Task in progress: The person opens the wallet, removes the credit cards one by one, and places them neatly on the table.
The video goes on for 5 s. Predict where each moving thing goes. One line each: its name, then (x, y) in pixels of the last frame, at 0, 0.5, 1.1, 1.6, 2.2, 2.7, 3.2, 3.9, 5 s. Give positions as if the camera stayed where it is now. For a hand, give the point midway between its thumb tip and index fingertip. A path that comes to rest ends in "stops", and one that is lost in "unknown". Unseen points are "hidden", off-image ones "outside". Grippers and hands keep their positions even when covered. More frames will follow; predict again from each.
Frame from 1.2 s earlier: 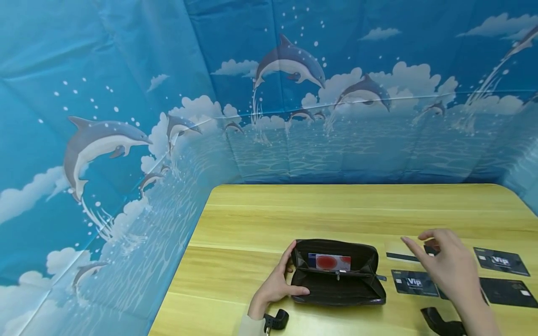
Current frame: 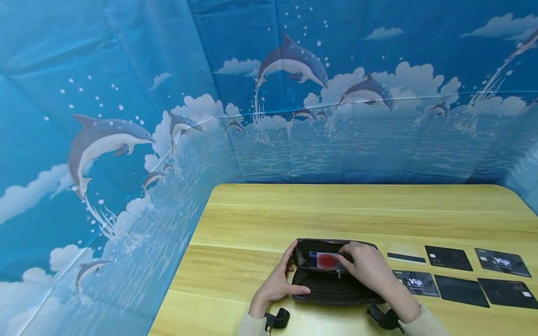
white card with red circles: (332, 261) (332, 261) (334, 262) (333, 263) (332, 263) (330, 259) (329, 255) (329, 251) (333, 245)
right hand: (345, 257) (347, 257) (348, 258) (351, 260) (351, 260) (350, 259) (350, 257) (350, 255) (354, 248)

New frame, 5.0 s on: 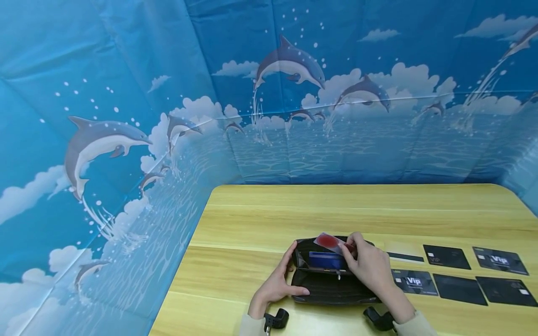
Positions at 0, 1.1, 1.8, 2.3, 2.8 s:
white card with red circles: (332, 245) (336, 244) (338, 242) (346, 239) (370, 241)
right hand: (353, 247) (354, 248) (353, 245) (362, 241) (387, 234)

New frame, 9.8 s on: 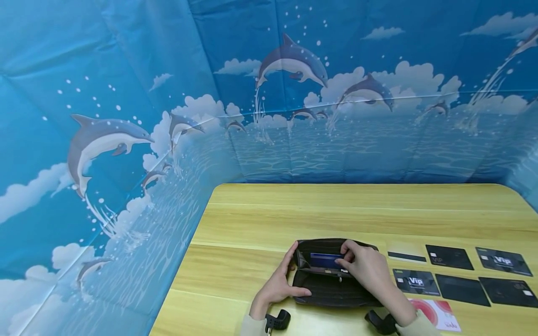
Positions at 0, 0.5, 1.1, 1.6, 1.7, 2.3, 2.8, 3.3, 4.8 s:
blue card with magnetic stripe: (327, 260) (327, 260) (327, 263) (327, 261) (327, 259) (326, 254) (326, 254) (332, 250) (360, 244)
right hand: (347, 258) (346, 259) (348, 263) (349, 262) (349, 262) (347, 259) (346, 259) (351, 251) (380, 236)

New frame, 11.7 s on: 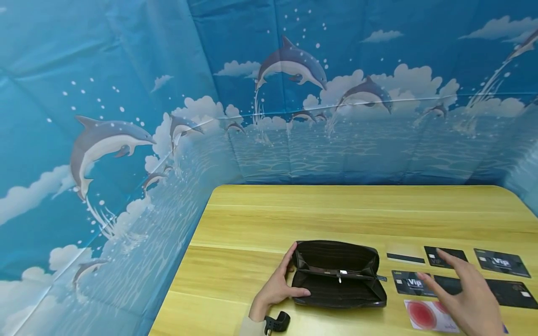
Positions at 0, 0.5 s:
right hand: (439, 261) (375, 255)

